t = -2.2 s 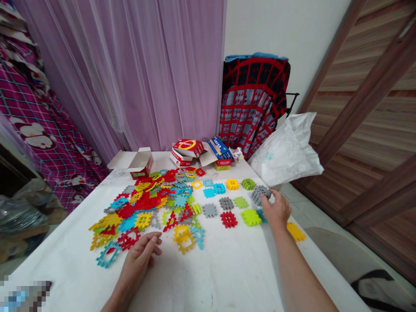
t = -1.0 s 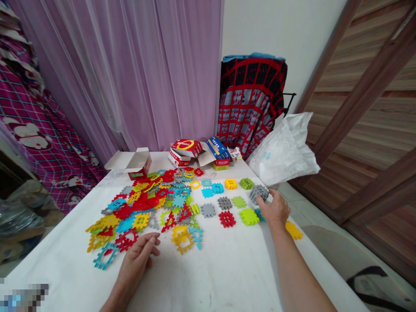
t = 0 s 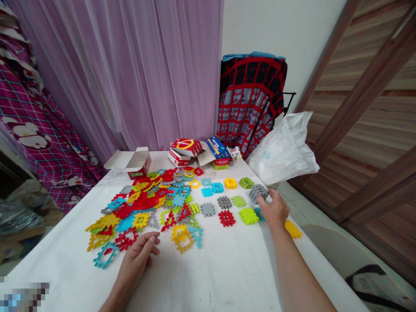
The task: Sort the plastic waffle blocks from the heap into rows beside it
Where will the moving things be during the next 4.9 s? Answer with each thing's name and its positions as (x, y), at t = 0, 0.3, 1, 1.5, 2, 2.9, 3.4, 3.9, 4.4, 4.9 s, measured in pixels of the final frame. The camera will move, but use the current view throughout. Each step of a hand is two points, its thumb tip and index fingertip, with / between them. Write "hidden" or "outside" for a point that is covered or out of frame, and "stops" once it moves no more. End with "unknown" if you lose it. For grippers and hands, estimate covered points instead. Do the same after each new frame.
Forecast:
right hand: (259, 196)/(268, 190) (260, 195)/(267, 190) (273, 195)/(269, 192) (270, 196)/(267, 192) (264, 194)/(261, 189) (249, 184)/(257, 176) (249, 187)/(254, 183) (253, 182)/(258, 180) (241, 206)/(235, 205) (208, 225)/(203, 222)

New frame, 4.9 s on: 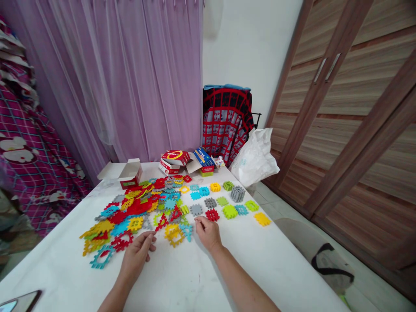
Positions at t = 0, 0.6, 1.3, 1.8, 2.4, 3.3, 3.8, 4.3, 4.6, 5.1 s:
light blue solid square waffle block: (170, 205) (170, 205) (170, 205) (170, 205) (170, 204) (189, 199) stops
left hand: (156, 233)/(156, 234) (155, 237)/(159, 237) (160, 229)/(162, 235) (161, 221)/(162, 228) (169, 210)/(171, 200) (189, 201)/(187, 195) (187, 203)/(183, 198) (186, 202)/(185, 197) (186, 201)/(184, 196) (155, 210)/(157, 208)
right hand: (197, 221)/(193, 221) (199, 221)/(195, 221) (199, 220)/(195, 220) (203, 211)/(199, 212) (198, 214)/(193, 216) stops

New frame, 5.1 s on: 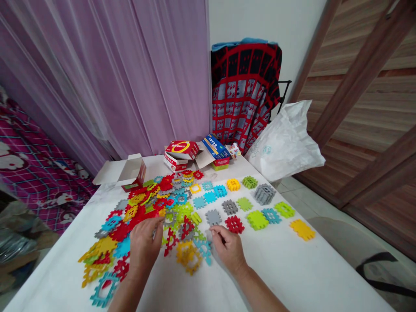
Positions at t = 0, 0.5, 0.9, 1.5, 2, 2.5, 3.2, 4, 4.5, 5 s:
teal window waffle block: (271, 216) (271, 216) (271, 216) (271, 216) (271, 216) (271, 216) (271, 216) (276, 224) (253, 189) (206, 184)
left hand: (161, 223)/(164, 219) (150, 244)/(155, 238) (147, 244)/(152, 237) (148, 244)/(152, 237) (150, 243)/(153, 237) stops
right hand: (214, 231)/(208, 232) (214, 233)/(209, 233) (214, 234)/(209, 233) (219, 236)/(214, 234) (282, 222)/(272, 215) (278, 221)/(269, 216) (278, 222)/(268, 213) (276, 232)/(272, 220) (256, 198)/(245, 183) (210, 189)/(202, 179)

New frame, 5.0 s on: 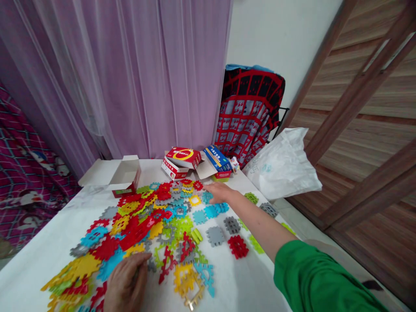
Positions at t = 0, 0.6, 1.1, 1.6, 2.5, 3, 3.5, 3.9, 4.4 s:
yellow round-hole waffle block: (195, 201) (195, 201) (195, 201) (195, 201) (195, 201) (195, 201) (195, 201) (194, 202) (185, 190)

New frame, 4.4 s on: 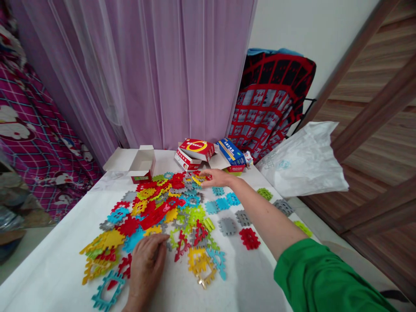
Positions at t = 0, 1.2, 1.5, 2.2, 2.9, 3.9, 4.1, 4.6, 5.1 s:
yellow round-hole waffle block: (198, 180) (188, 191) stops
left hand: (163, 244)/(167, 239) (163, 244)/(167, 239) (163, 243)/(168, 238) (168, 246)/(174, 244) (134, 230)/(125, 221) (122, 239)/(114, 231) (125, 239)/(120, 226) (122, 237)/(114, 229) (126, 238)/(119, 229)
right hand: (203, 187)/(200, 179) (217, 196)/(206, 187) (223, 186)/(215, 177) (234, 244)/(224, 239) (232, 245)/(225, 238) (206, 271)/(204, 277) (209, 247)/(206, 243) (197, 229)/(200, 222) (221, 230)/(215, 225)

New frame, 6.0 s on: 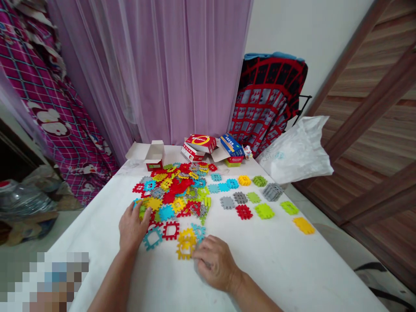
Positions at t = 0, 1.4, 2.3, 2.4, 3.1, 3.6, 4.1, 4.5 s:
yellow square frame waffle block: (186, 250) (204, 218) (200, 222) (199, 223) (231, 217) (234, 218) (232, 219) (229, 220)
yellow square frame waffle block: (187, 238) (196, 218) (194, 222) (193, 224) (188, 222) (189, 222) (188, 224) (187, 224)
left hand: (148, 207)/(141, 202) (192, 218)/(192, 215) (193, 221)/(191, 218) (193, 221)/(192, 219) (191, 222)/(190, 217) (191, 222)/(190, 217) (190, 222)/(190, 218) (185, 220)/(187, 220)
right hand: (200, 253)/(192, 256) (199, 223)/(200, 214) (198, 229)/(201, 215) (199, 231)/(202, 217) (229, 224)/(235, 220) (230, 225)/(238, 221) (231, 226)/(240, 220) (235, 222)/(234, 221)

